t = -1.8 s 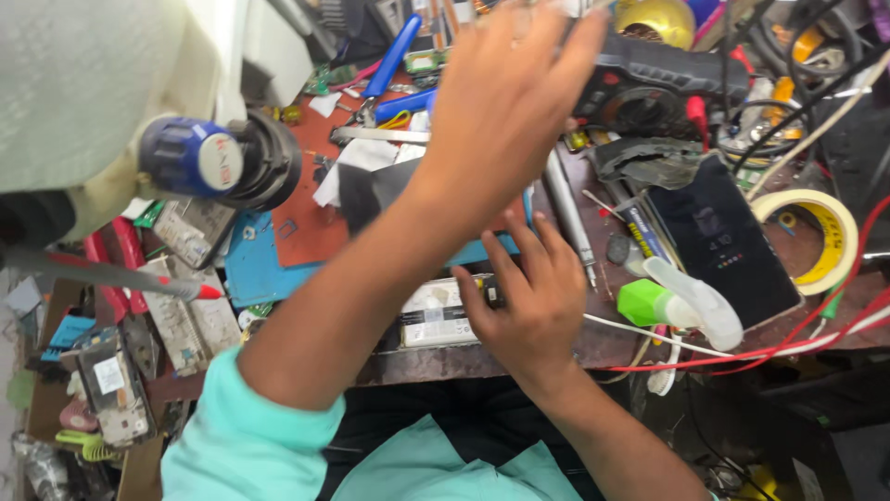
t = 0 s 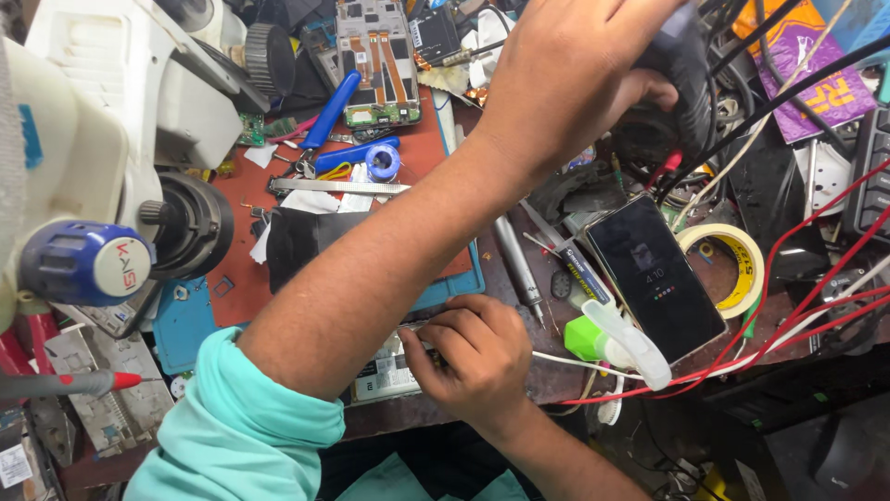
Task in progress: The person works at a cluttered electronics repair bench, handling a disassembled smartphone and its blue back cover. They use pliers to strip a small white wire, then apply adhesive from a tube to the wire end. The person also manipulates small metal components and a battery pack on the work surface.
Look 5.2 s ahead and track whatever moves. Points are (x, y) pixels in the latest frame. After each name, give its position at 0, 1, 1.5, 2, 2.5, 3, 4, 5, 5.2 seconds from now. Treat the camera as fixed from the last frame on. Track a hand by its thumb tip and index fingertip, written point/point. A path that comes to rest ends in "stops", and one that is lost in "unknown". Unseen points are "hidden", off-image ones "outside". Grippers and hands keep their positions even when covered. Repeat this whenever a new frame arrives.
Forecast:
dark grey multimeter: hidden hidden (760, 83) (727, 97) stops
crumpled dark grey scrap: (573, 184) hidden hidden (606, 198) (529, 154) (451, 110) stops
white adhesive tube: hidden hidden hidden hidden (581, 214) (581, 214) (575, 236) (468, 202) (482, 235)
yellow-label wick spool: hidden hidden hidden hidden (549, 169) (500, 188) (425, 219) (431, 225) (431, 225)
flux syringe with blue label: (577, 267) (577, 267) (577, 267) (577, 267) (577, 267) (577, 267) (562, 281) stops
green spray bottle: (612, 341) (612, 341) (612, 341) (612, 341) (612, 341) (612, 341) (612, 359) stops
right hand: (408, 331)/(424, 336) (418, 337)/(421, 322) (409, 336)/(422, 339) (411, 338)/(428, 348) (407, 335)/(425, 339) (414, 327)/(430, 331) (414, 323)/(428, 319) (420, 328)/(440, 327) (422, 329)/(441, 319)

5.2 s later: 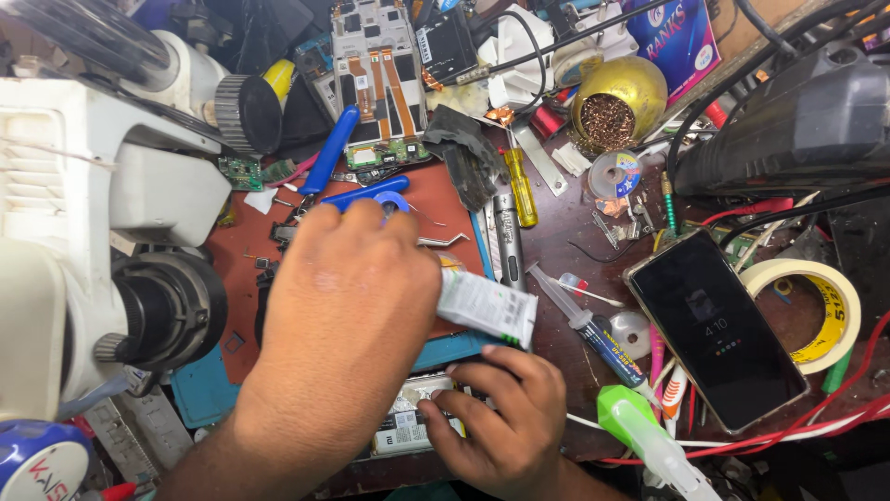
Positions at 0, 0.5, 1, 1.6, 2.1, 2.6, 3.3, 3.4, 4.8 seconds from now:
white adhesive tube: (487, 306) (509, 325) (476, 318) (448, 345) (449, 346) (472, 355) (508, 371) (514, 376) (512, 358)
small spool with blue star label: (615, 175) (615, 175) (615, 175) (615, 175) (615, 175) (615, 175) (615, 175) (615, 175) (490, 172)
opened smartphone with white battery: (406, 417) (406, 417) (384, 403) (402, 401) (401, 400) (388, 414) stops
left hand: (401, 286)/(396, 287) (398, 277)/(393, 261) (461, 449)/(482, 397) (393, 498)/(369, 425) (398, 485)/(371, 422) (344, 468)/(362, 464) (507, 238)/(521, 224) (508, 224)/(511, 213) (490, 175)/(470, 168)
right hand: (425, 399)/(445, 392) (444, 382)/(470, 331) (443, 369)/(481, 318) (417, 375)/(449, 326) (418, 371)/(457, 329) (456, 370)/(451, 335) (450, 381)/(439, 351) (444, 379)/(440, 353) (440, 369)/(436, 343)

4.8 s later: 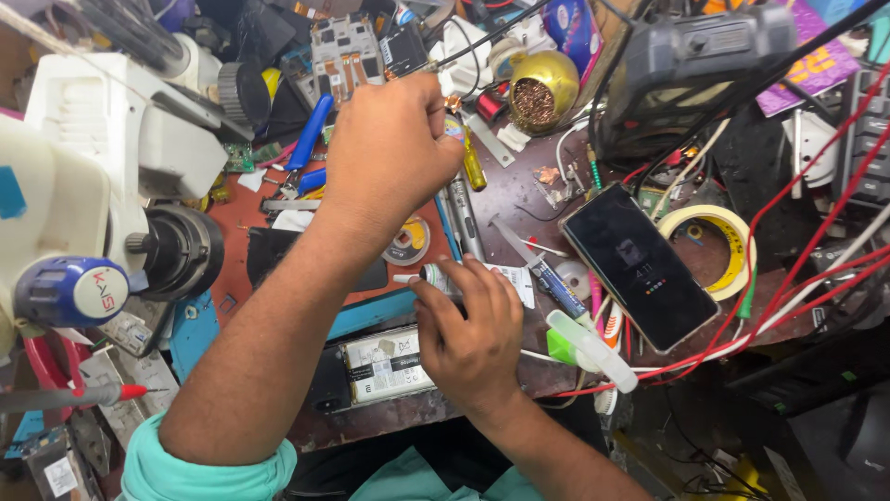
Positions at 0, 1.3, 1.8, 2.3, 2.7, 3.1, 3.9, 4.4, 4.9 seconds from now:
white adhesive tube: (480, 283) (471, 268) (474, 272) (477, 267) (502, 196) (492, 225) stops
orange rubber mat: (320, 250) (320, 250) (320, 250) (320, 250) (308, 250) (291, 250) (303, 227) (295, 239) (290, 243)
small spool with blue star label: (451, 132) (491, 199) stops
left hand: (451, 136)/(436, 132) (455, 110)/(457, 108) (426, 199)/(400, 201) (426, 301)/(393, 256) (420, 262)/(398, 240) (333, 231)/(328, 214) (235, 223)/(244, 229) (216, 230)/(228, 254) (210, 230)/(222, 251)
right hand: (423, 307)/(418, 278) (419, 301)/(418, 273) (428, 303)/(427, 265) (463, 260)/(477, 216) (484, 222)/(473, 172) (471, 231)/(442, 208) (447, 251)/(424, 241) (450, 254)/(425, 245) (453, 255)/(430, 245)

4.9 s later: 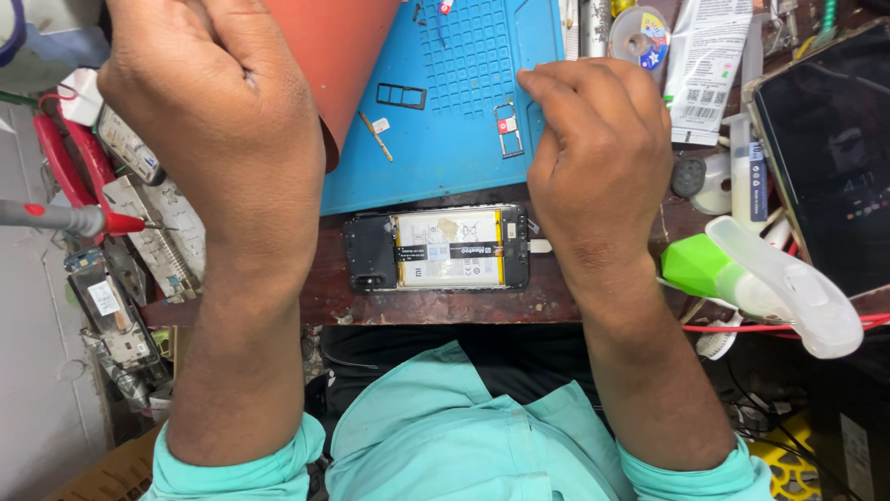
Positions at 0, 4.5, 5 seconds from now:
orange rubber mat: (334, 56) (334, 3) (319, 4)
left hand: outside/(231, 33) outside/(233, 15) outside

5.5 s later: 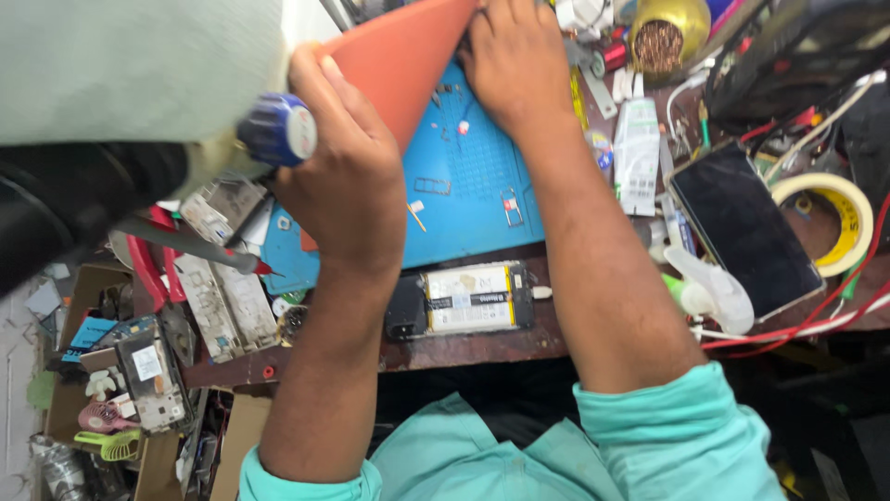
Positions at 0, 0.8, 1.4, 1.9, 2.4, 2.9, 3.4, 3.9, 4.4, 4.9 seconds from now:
orange rubber mat: (396, 77) (415, 70) (419, 64) (413, 64) (403, 67) (411, 76) (431, 154) stops
small thin metal piece: hidden (542, 87) hidden hidden hidden hidden hidden hidden (512, 282) (492, 225)
left hand: (331, 68)/(312, 44) (342, 81)/(349, 107) (343, 83)/(353, 115) (340, 79)/(341, 88) (334, 74)/(322, 61) (343, 82)/(320, 55) (493, 213)/(498, 181) (414, 307)/(420, 288) (418, 346)/(408, 331) (419, 337)/(415, 319)

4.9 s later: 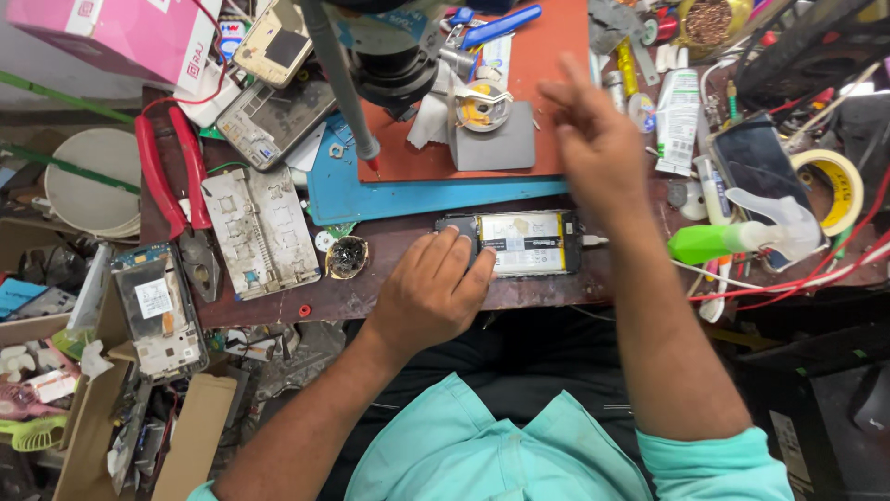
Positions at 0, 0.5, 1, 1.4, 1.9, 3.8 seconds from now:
small thin metal piece: (560, 165) (545, 107) (548, 121) (550, 132) (556, 120) hidden
left hand: (485, 269)/(488, 248) (476, 260)/(486, 235) (462, 246)/(476, 217) (466, 249)/(479, 223) (492, 226)/(489, 212) (495, 216)/(487, 215)
right hand: (567, 125)/(567, 61) (564, 112)/(563, 48) (545, 123)/(538, 62) (562, 134)/(569, 54) (562, 120)/(598, 78) unknown

